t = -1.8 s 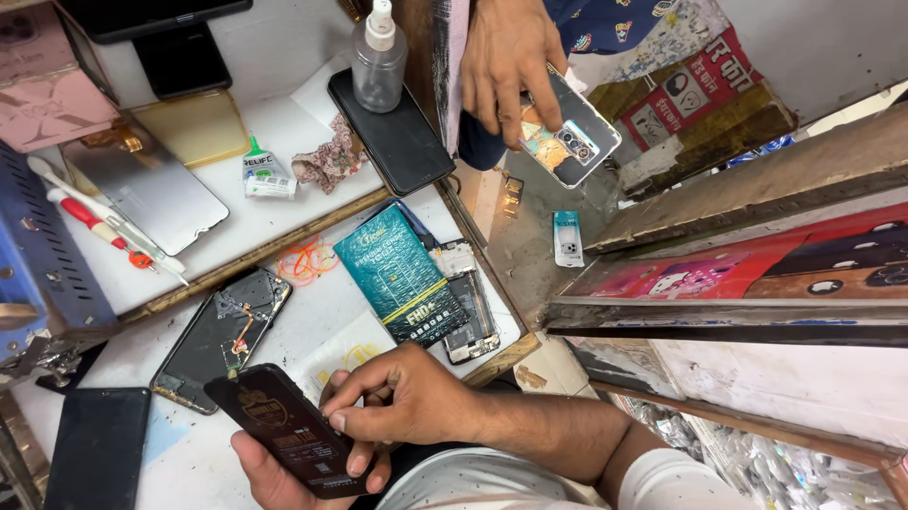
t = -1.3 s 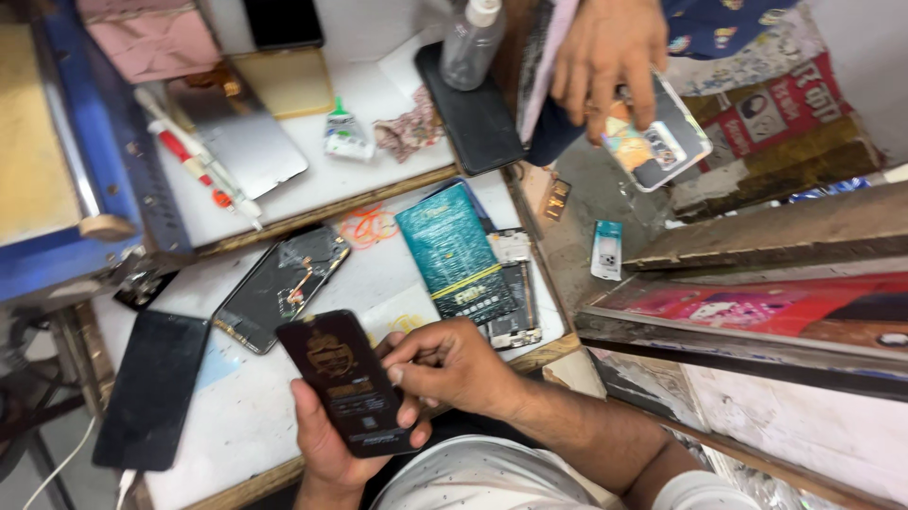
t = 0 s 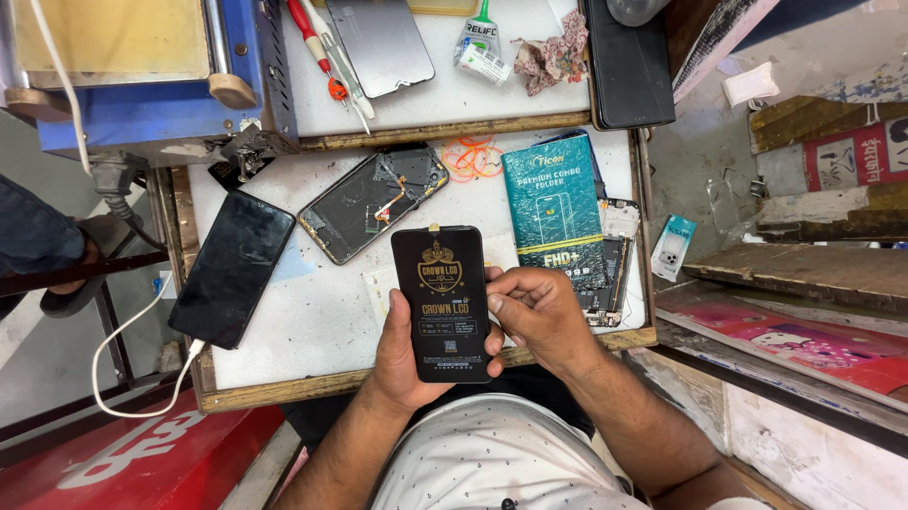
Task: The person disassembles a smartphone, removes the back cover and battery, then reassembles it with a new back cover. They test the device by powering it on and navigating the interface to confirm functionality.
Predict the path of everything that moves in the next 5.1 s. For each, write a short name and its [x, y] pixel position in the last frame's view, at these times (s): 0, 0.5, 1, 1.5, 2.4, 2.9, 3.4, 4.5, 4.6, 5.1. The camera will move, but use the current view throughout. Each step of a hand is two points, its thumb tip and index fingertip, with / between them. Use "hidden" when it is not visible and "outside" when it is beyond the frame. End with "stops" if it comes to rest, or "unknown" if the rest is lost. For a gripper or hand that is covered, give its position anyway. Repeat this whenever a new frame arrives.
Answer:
opened smartphone with Crown LCD screen: [443, 305] [441, 304] [442, 303] [442, 305] [444, 302] [449, 282] stops
silver-backed display panel: [383, 40] [383, 40] [383, 40] [383, 40] [383, 40] [383, 40] [383, 40] [489, 86] [439, 51] [399, 17]
left hand: [388, 290]/[491, 274] [385, 290]/[488, 274] [385, 290]/[487, 273] [388, 293]/[486, 276] [386, 295]/[485, 277] [478, 320]/[473, 262] [416, 183]/[417, 141] [437, 102]/[424, 71] [420, 89]/[408, 52] [378, 104]/[395, 57]
right hand: [491, 297]/[480, 298] [491, 297]/[483, 296] [490, 294]/[481, 293] [492, 294]/[481, 294] [492, 294]/[477, 292] [568, 286]/[561, 274] [527, 325]/[510, 324] [519, 316]/[501, 309] [519, 316]/[502, 311] [519, 326]/[499, 320]

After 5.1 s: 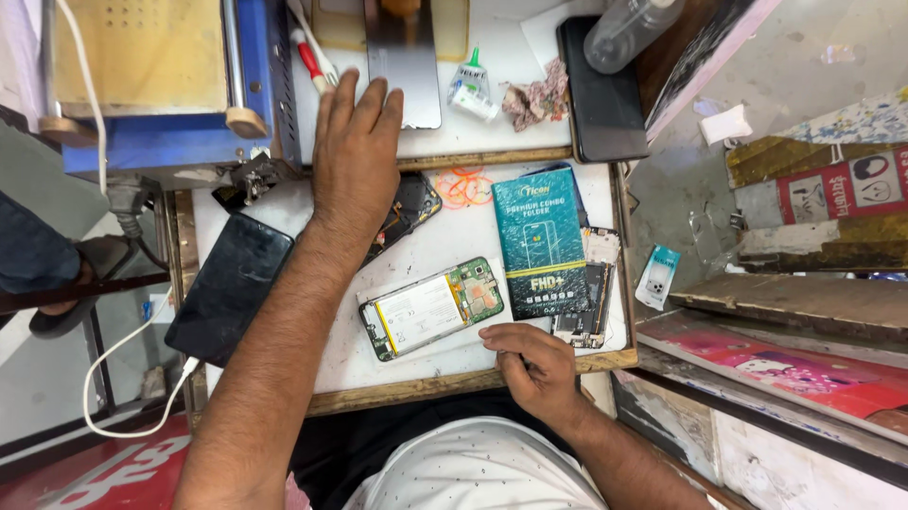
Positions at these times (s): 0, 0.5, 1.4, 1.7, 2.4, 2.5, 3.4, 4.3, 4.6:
opened smartphone with Crown LCD screen: [431, 309] [441, 307] [411, 330] [399, 336] stops
silver-backed display panel: [403, 60] [403, 96] stops
dark blue phone midframe: [402, 210] [402, 210] [402, 210] [402, 210] [382, 296] [377, 299] [385, 260] [337, 338] [346, 344]
left hand: [380, 134]/[397, 93] [442, 359]/[450, 285] [411, 374]/[428, 305] [368, 305]/[357, 272] [349, 305]/[344, 292] [344, 309]/[339, 297] [323, 277]/[337, 264] [271, 317]/[284, 298] [310, 331]/[286, 311]
right hand: [508, 347]/[490, 341] [499, 363]/[481, 365] [494, 387]/[481, 387] [492, 387]/[481, 386] [498, 371]/[484, 368] [495, 360]/[480, 358] [479, 228]/[488, 186] [441, 272]/[438, 246] [439, 286]/[441, 254]

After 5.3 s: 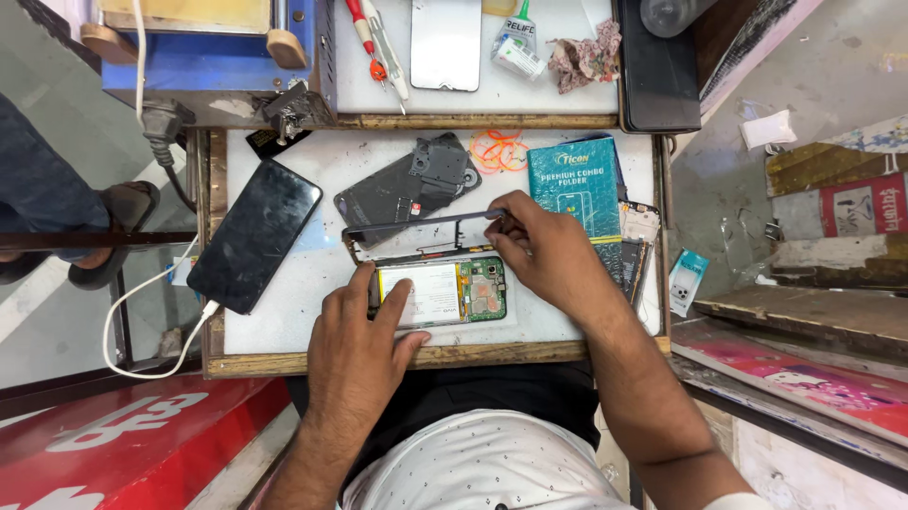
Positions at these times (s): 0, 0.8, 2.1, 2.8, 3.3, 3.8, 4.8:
dark blue phone midframe: [426, 234] [418, 240] [418, 263] [426, 262] [426, 260] [426, 268] [422, 260]
left hand: [429, 342]/[403, 281] [441, 280]/[454, 260] [458, 308]/[465, 283] [458, 325]/[469, 282] [454, 326]/[468, 280] [450, 321]/[465, 282] [463, 326]/[465, 280]
right hand: [489, 237]/[496, 212] [497, 251]/[490, 201] stops

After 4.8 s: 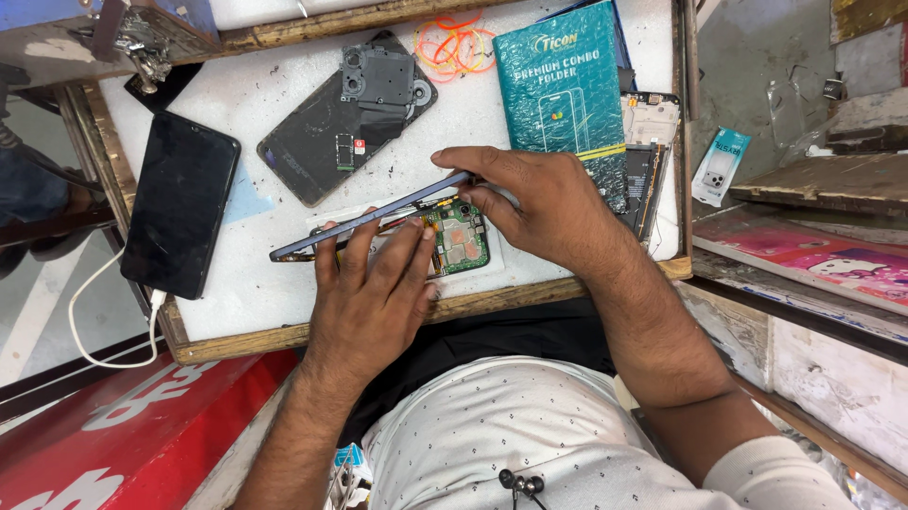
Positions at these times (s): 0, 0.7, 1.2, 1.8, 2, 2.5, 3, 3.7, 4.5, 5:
opened smartphone with Crown LCD screen: [403, 245] [403, 248] [404, 244] [405, 244] [404, 245] [403, 246] [404, 247] [404, 249] [377, 259] [377, 259]
dark blue phone midframe: [372, 220] [375, 221] [374, 217] [371, 216] [371, 218] [369, 217] [369, 218] [369, 220] [389, 263] [386, 255]
left hand: [435, 287]/[429, 236] [424, 283]/[428, 241] [444, 290]/[428, 241] [432, 292]/[430, 243] [434, 288]/[430, 240] [438, 288]/[431, 240] [439, 294]/[429, 247] [442, 292]/[432, 245] [400, 329]/[388, 317] [314, 294]/[299, 314]
right hand: [462, 200]/[440, 154] [465, 200]/[441, 157] [465, 197]/[444, 152] [464, 197]/[443, 154] [463, 198]/[441, 156] [460, 200]/[441, 154] [462, 201]/[440, 156] [458, 201]/[439, 158] [469, 253]/[436, 224] [466, 294]/[435, 245]

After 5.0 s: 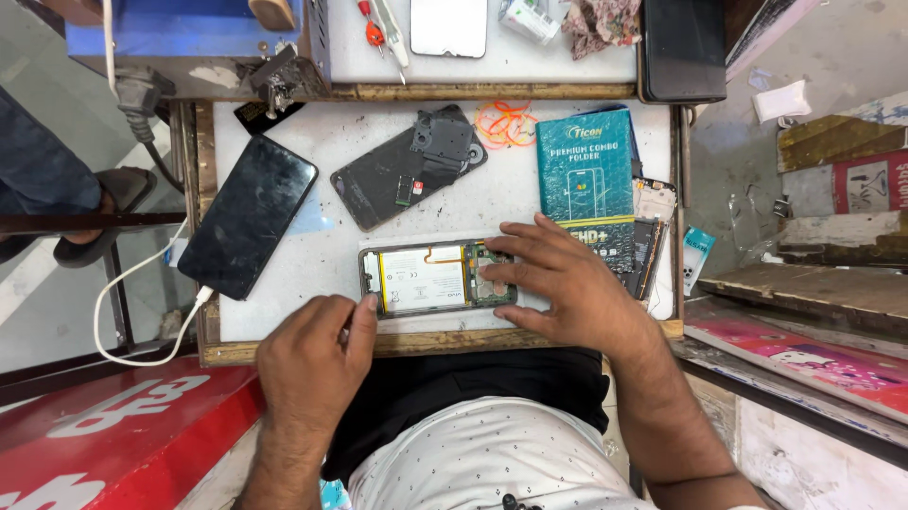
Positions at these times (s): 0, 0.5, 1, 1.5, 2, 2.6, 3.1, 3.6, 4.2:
dark blue phone midframe: [437, 276] [448, 269] [448, 269] [445, 271] [443, 250] [449, 225] [445, 232] stops
black motherboard cover plate: [441, 142] [462, 125] [464, 132] [438, 158] [328, 216] [495, 267] stops
left hand: [370, 302]/[353, 319] [478, 156]/[447, 115] [479, 159]/[452, 104] [443, 167]/[424, 124] [263, 217]/[306, 183] [485, 304]/[505, 277] [501, 310]/[504, 274] [500, 304]/[501, 265] [495, 306]/[496, 266]
right hand: [503, 318]/[484, 271] [495, 310]/[500, 257] [491, 310]/[496, 246] [494, 310]/[483, 243] [501, 265]/[492, 232] [517, 236]/[511, 213] stops

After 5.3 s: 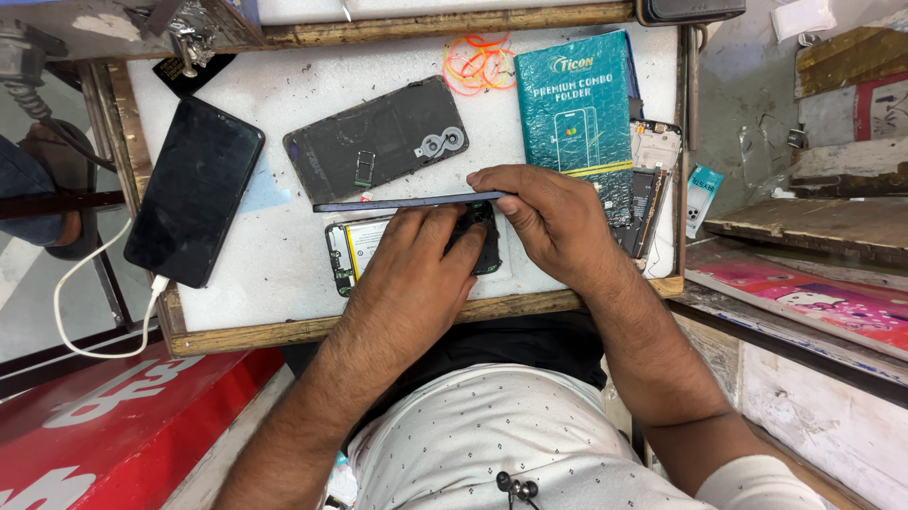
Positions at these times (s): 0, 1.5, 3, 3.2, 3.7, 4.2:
dark blue phone midframe: [411, 203] [402, 214] [406, 252] [403, 252] [410, 256] [413, 252]
left hand: [473, 284]/[476, 229] [504, 293]/[486, 232] [353, 288]/[315, 245] [346, 284]/[306, 233] [355, 259]/[327, 222] [438, 239]/[426, 211]
right hand: [493, 198]/[483, 179] [489, 204]/[479, 187] [475, 294]/[447, 254] [471, 293]/[444, 251] [473, 285]/[451, 240] [469, 290]/[462, 252]

